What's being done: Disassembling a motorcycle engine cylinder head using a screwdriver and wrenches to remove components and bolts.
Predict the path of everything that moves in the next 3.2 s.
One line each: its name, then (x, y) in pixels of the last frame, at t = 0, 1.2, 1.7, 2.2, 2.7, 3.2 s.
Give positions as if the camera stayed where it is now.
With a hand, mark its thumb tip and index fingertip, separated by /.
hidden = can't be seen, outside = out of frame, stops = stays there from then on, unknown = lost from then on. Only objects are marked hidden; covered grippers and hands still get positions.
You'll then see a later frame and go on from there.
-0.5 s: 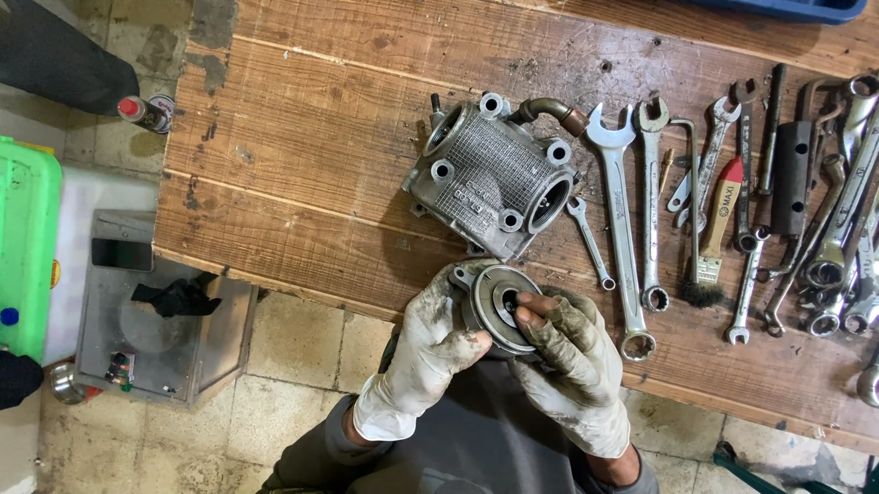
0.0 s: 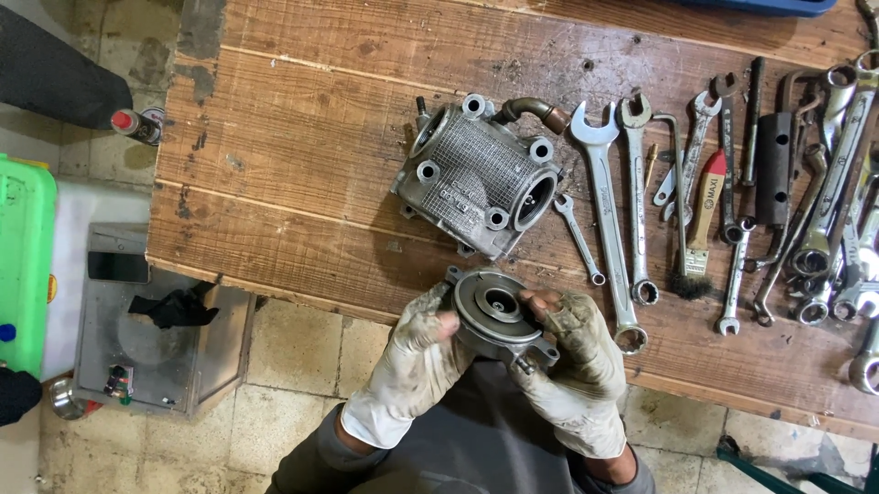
round metal cam cover: (496, 313) (499, 316) (618, 332) (566, 287) (575, 285) (581, 289)
left hand: (443, 334)/(452, 326) (443, 328)/(446, 287) unknown
right hand: (513, 344)/(537, 303) (547, 367)/(569, 314) (651, 396)/(641, 332) (759, 336)/(804, 298) (716, 277)/(743, 241) (650, 151)/(650, 163)

